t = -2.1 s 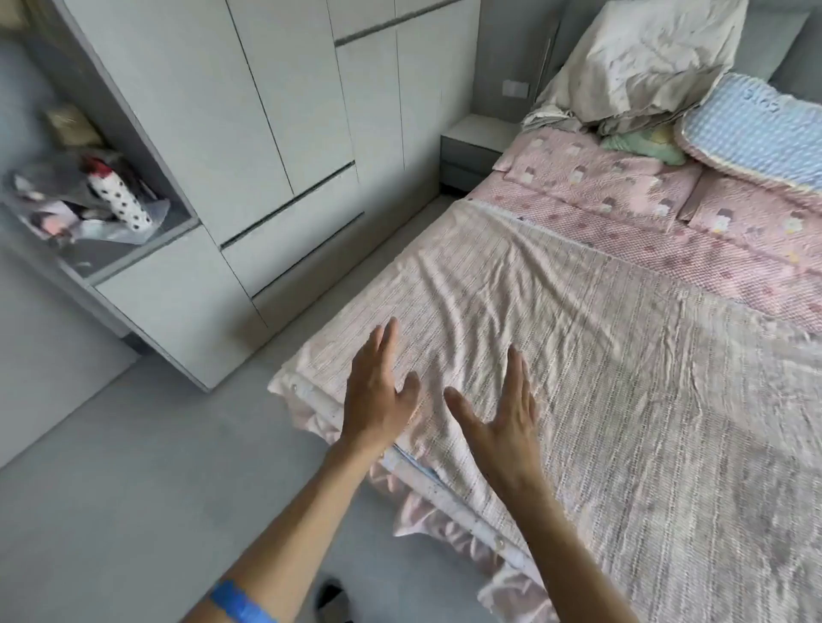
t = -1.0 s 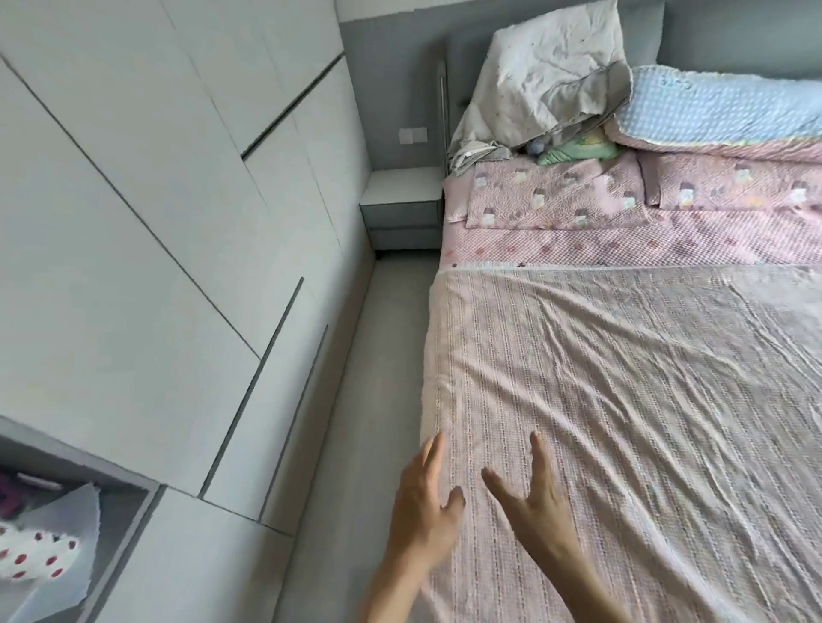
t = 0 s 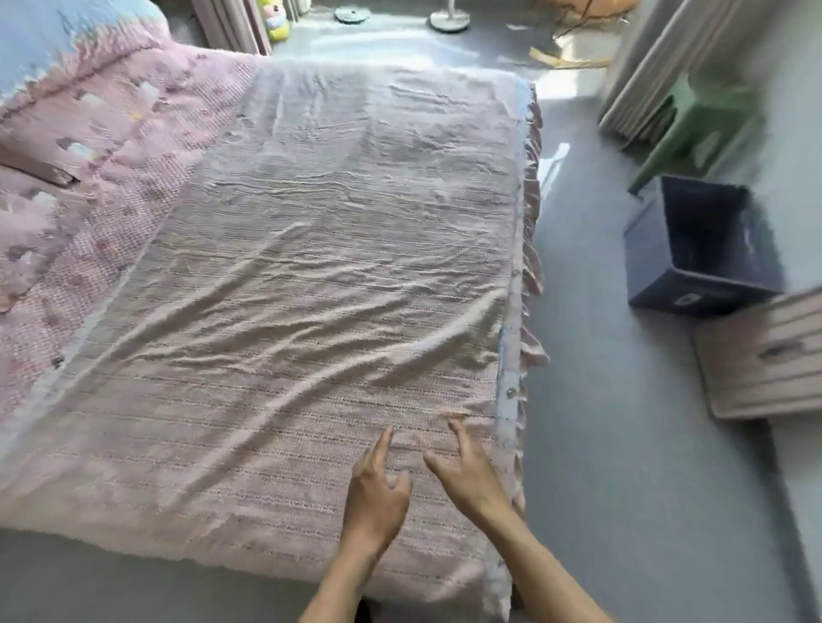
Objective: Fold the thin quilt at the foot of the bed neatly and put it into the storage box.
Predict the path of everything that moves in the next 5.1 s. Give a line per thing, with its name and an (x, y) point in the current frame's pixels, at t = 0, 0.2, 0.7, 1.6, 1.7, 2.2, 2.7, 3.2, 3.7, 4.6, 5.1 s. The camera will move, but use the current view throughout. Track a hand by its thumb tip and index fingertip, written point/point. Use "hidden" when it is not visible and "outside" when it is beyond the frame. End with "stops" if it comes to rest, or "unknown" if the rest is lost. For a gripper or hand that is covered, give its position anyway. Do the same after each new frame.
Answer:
thin pinkish-beige striped quilt: (334, 283) (334, 283) (334, 283) (334, 283) (334, 283) (334, 283) (146, 349) (145, 361) (122, 361) (240, 359) (321, 364)
left hand: (407, 473)/(391, 423) (406, 475)/(405, 441) (424, 503)/(445, 458) (225, 459)/(213, 427) (166, 462)/(153, 434) (27, 442)/(23, 429) (22, 443)/(7, 450) (30, 456)/(6, 467) (15, 471)/(2, 479) (154, 539)/(172, 524) (271, 368)/(257, 354)
right hand: (423, 451)/(442, 417) (433, 475)/(453, 456) (469, 503)/(478, 506) (239, 443)/(239, 407) (172, 443)/(172, 408) (47, 454)/(51, 423) (58, 447)/(71, 430) (50, 465)/(64, 449) (31, 460)/(58, 448) (203, 421)/(193, 435) (238, 429)/(234, 449)

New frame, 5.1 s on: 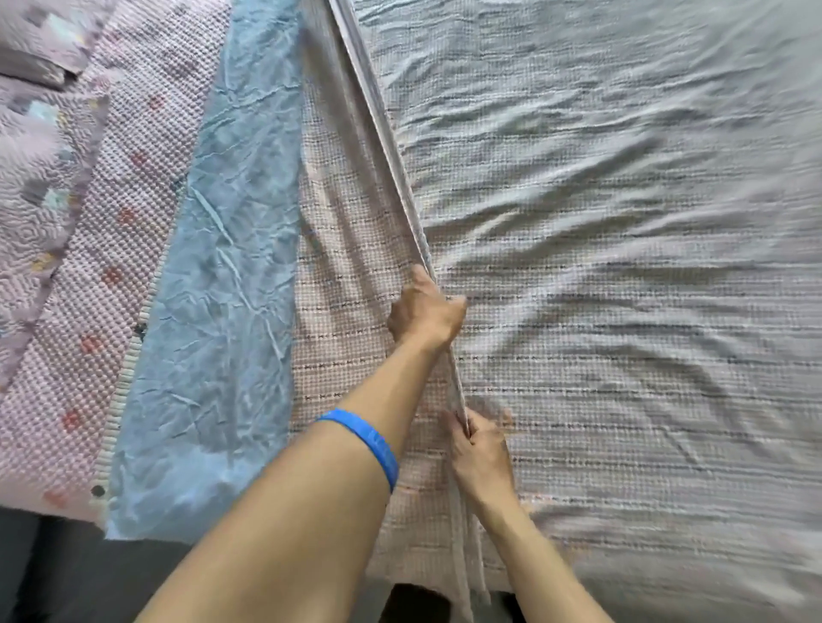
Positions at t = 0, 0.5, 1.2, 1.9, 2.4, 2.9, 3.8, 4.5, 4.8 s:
thin pinkish-beige striped quilt: (565, 270) (501, 217) (490, 235) (467, 225) (460, 230) (444, 269) (722, 363) outside (759, 343)
left hand: (463, 294)/(423, 278) (453, 424)/(450, 391) (477, 481)/(465, 434) (507, 505)/(477, 454) (504, 520)/(478, 481) (509, 608)/(485, 553) outside outside outside
right hand: (442, 405)/(442, 436) (397, 287)/(421, 287) (417, 299)/(433, 260) (433, 294)/(438, 263) (449, 277)/(454, 288) (501, 264)/(491, 262) outside outside outside

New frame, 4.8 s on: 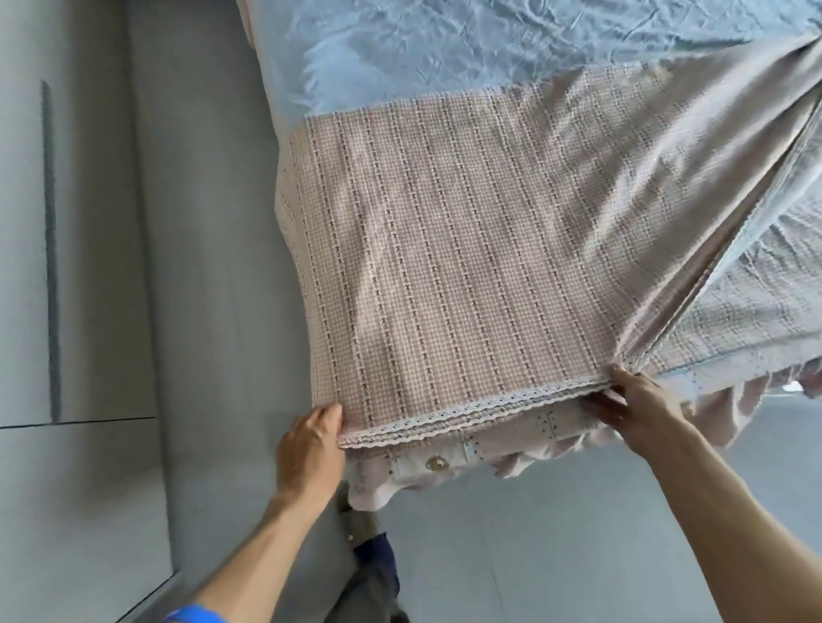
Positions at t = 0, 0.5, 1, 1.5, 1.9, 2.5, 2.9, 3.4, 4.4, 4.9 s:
thin pinkish-beige striped quilt: (552, 231) (585, 212) (752, 177) (763, 140) outside outside outside outside outside outside
left hand: (325, 450)/(337, 437) (345, 477)/(347, 458) (662, 304)/(665, 299) (819, 198)/(762, 200) outside outside outside outside outside outside
right hand: (602, 371)/(596, 375) (606, 359)/(601, 368) (761, 283)/(753, 282) outside/(804, 232) outside outside outside outside outside outside

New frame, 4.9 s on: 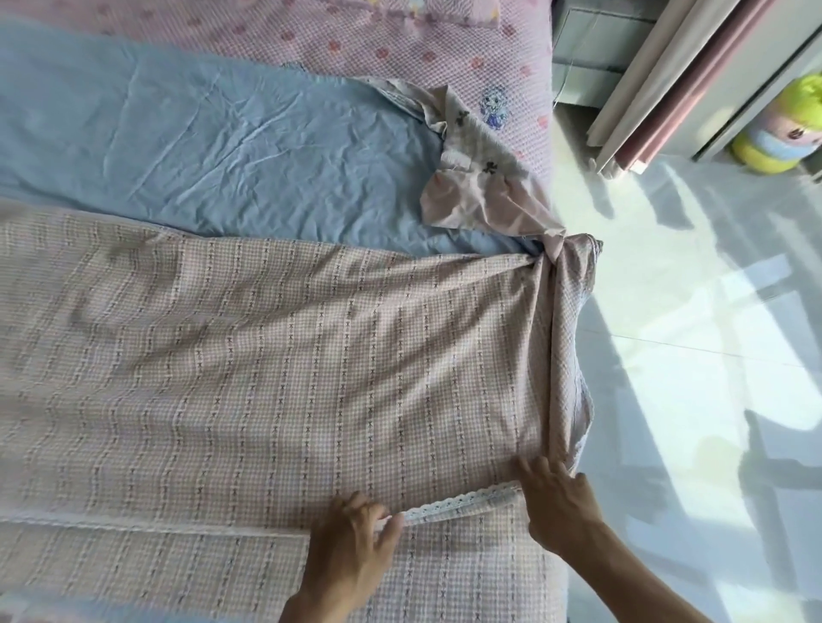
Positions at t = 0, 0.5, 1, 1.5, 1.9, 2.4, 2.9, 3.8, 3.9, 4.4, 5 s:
thin pinkish-beige striped quilt: (283, 385) (287, 400) (309, 401) (361, 365) (370, 362) (349, 407) (367, 417) (375, 417) (367, 424) (312, 426) (319, 381)
left hand: (397, 517)/(389, 522) (475, 506)/(466, 497) (496, 457)/(483, 454) (522, 422)/(525, 420) (497, 407)/(497, 413) (404, 523)/(393, 528) (420, 502)/(406, 528) (409, 613)/(407, 611) (418, 616)/(415, 617) (477, 620)/outside outside
right hand: (528, 507)/(512, 450) (569, 501)/(532, 459) (557, 377)/(527, 355) (624, 255)/(631, 257) (560, 421)/(541, 411) (547, 514)/(531, 496) (550, 514)/(541, 504) outside outside (552, 419)/(541, 413) (529, 298)/(546, 295)

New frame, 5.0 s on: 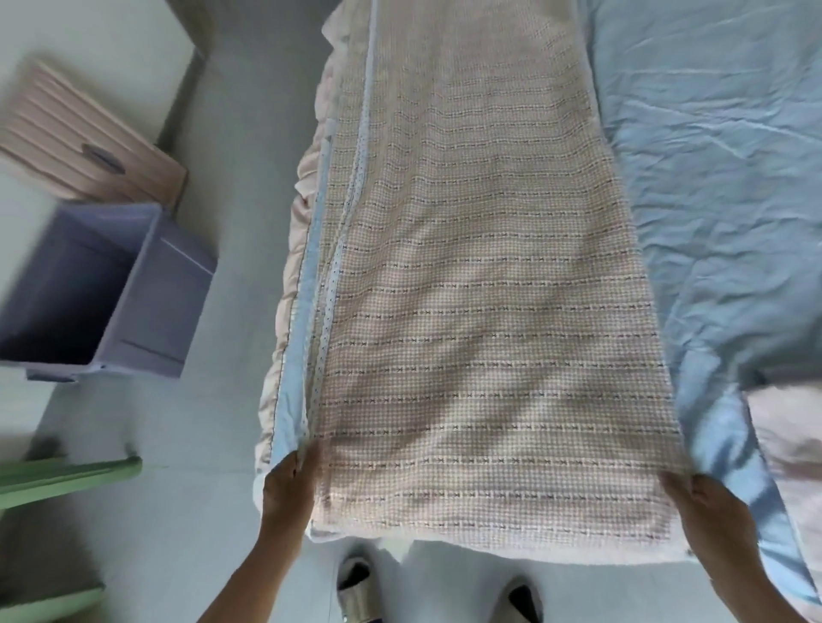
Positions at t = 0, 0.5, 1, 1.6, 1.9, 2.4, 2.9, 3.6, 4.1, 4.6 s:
thin pinkish-beige striped quilt: (482, 244) (494, 233) (502, 253) (483, 191) (504, 217) (497, 201) (504, 198) (479, 181) (479, 137) (474, 70)
left hand: (314, 445)/(319, 471) (316, 505)/(321, 510) (292, 547)/(300, 536) (353, 282)/(352, 264) (342, 279)/(355, 251) (327, 280)/(355, 270) (323, 154)/(331, 156) (357, 106)/(353, 118) (357, 78)/(354, 93) (356, 25)/(356, 38)
right hand: (662, 478)/(679, 510) (667, 474)/(679, 508) (664, 483)/(691, 508) (395, 420)/(411, 361) (391, 428)/(409, 372) (352, 256)/(357, 253) (344, 265)/(363, 266) (341, 202)/(350, 196) (316, 147)/(341, 138) (351, 48)/(360, 48)

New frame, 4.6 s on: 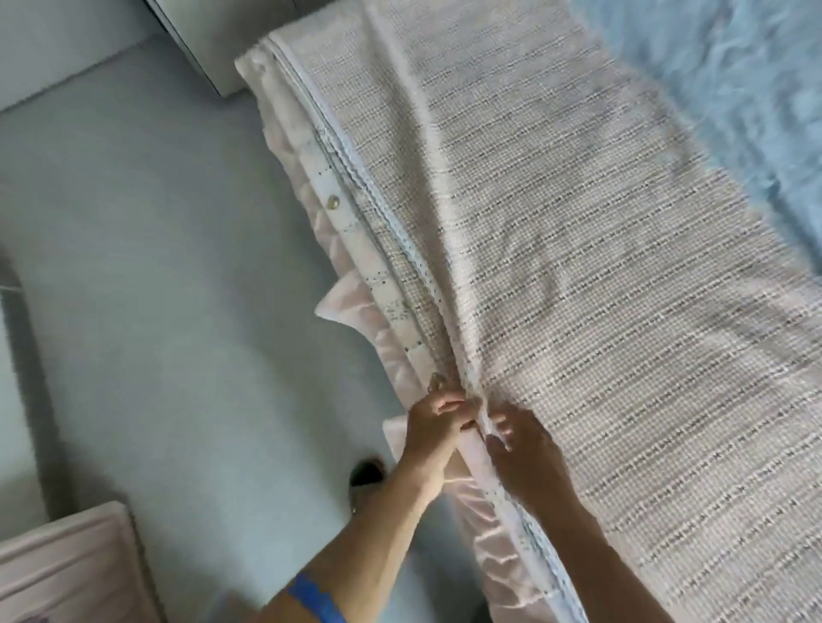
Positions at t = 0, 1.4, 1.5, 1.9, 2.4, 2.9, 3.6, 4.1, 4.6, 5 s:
thin pinkish-beige striped quilt: (604, 295) (459, 99) (520, 160) (520, 160) (520, 160) (520, 160) (520, 160) (520, 160) (455, 42) (472, 61)
left hand: (485, 384)/(480, 390) (254, 27)/(247, 21) (285, 20)/outside outside outside outside outside outside outside outside
right hand: (496, 425)/(492, 398) (343, 89)/(354, 78) (324, 86)/(348, 54) outside/(271, 21) outside outside outside (384, 18)/(387, 53) outside/(342, 11) outside

